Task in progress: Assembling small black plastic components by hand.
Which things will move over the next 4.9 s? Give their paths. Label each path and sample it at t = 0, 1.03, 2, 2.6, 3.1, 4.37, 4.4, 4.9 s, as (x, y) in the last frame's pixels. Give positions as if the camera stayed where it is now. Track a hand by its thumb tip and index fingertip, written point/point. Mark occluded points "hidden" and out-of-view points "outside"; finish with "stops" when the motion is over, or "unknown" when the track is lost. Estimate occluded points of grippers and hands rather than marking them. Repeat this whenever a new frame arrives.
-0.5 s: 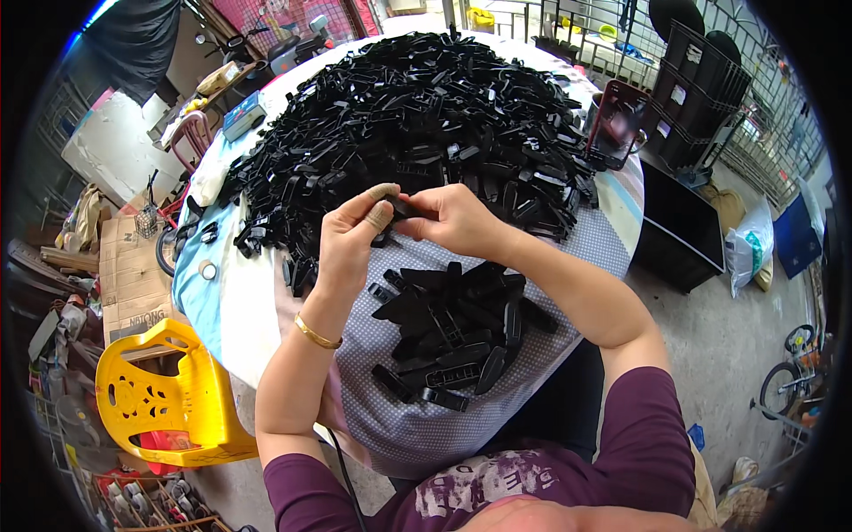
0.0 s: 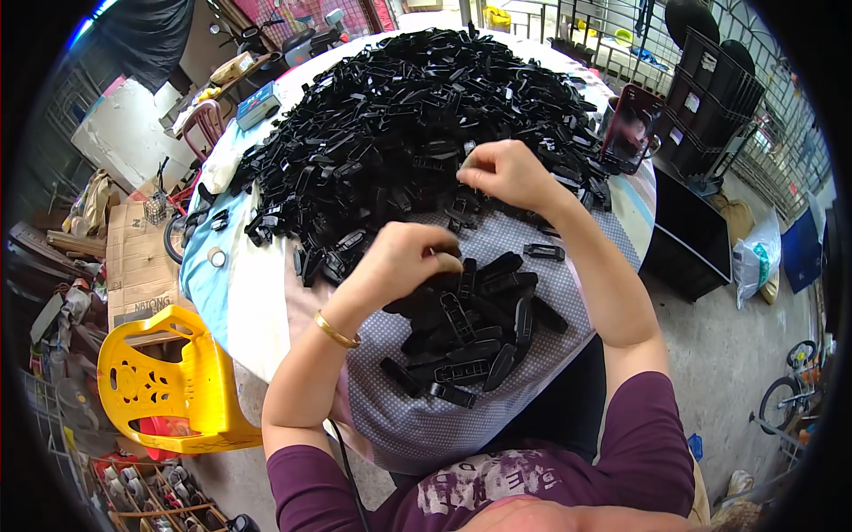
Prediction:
black plastic clip body: hidden (397, 211) (403, 195) (411, 200) (413, 207) (445, 292) stops
small black plastic insert: hidden (457, 163) (415, 182) (417, 200) (418, 209) hidden hidden hidden
small black plastic insert: hidden hidden hidden hidden hidden (440, 170) (436, 172) (425, 183)
left hand: (452, 263)/(451, 245) (387, 223)/(395, 213) (389, 192)/(396, 173) (401, 197)/(403, 179) (402, 204)/(408, 182) (423, 206)/(424, 184) (423, 203)/(422, 182) (405, 193)/(405, 170)
right hand: (459, 174)/(464, 174) (452, 176)/(446, 152) (420, 201)/(421, 177) (414, 218)/(426, 200) (408, 226)/(419, 218) (432, 179)/(435, 163) (431, 182)/(432, 164) (427, 198)/(422, 176)

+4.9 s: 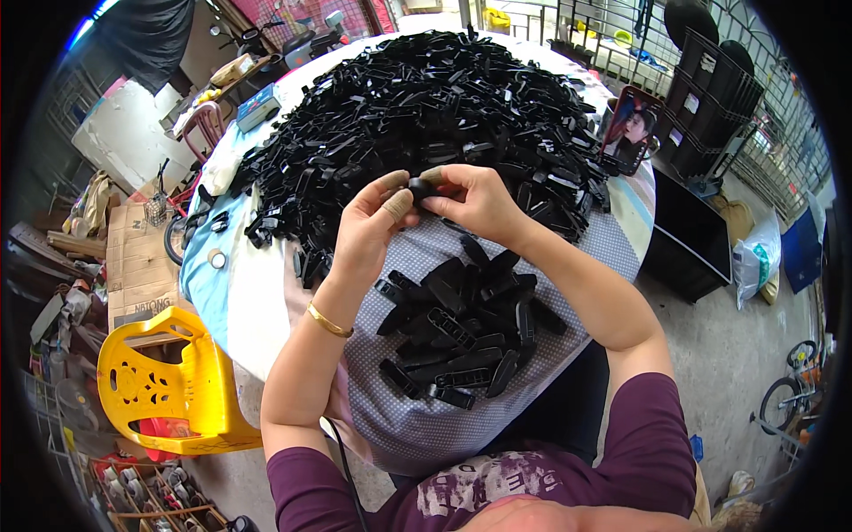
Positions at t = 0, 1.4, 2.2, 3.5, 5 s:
black plastic clip body: (414, 193) (409, 197) (424, 205) (406, 189) (462, 277)
left hand: (403, 196)/(404, 174) (410, 208)/(409, 184) (416, 211)/(420, 186) (405, 205)/(396, 196) (453, 286)/(468, 235)
right hand: (426, 201)/(421, 180) (423, 187)/(417, 190) (434, 200)/(429, 201) (425, 200)/(421, 175) (473, 164)/(473, 165)

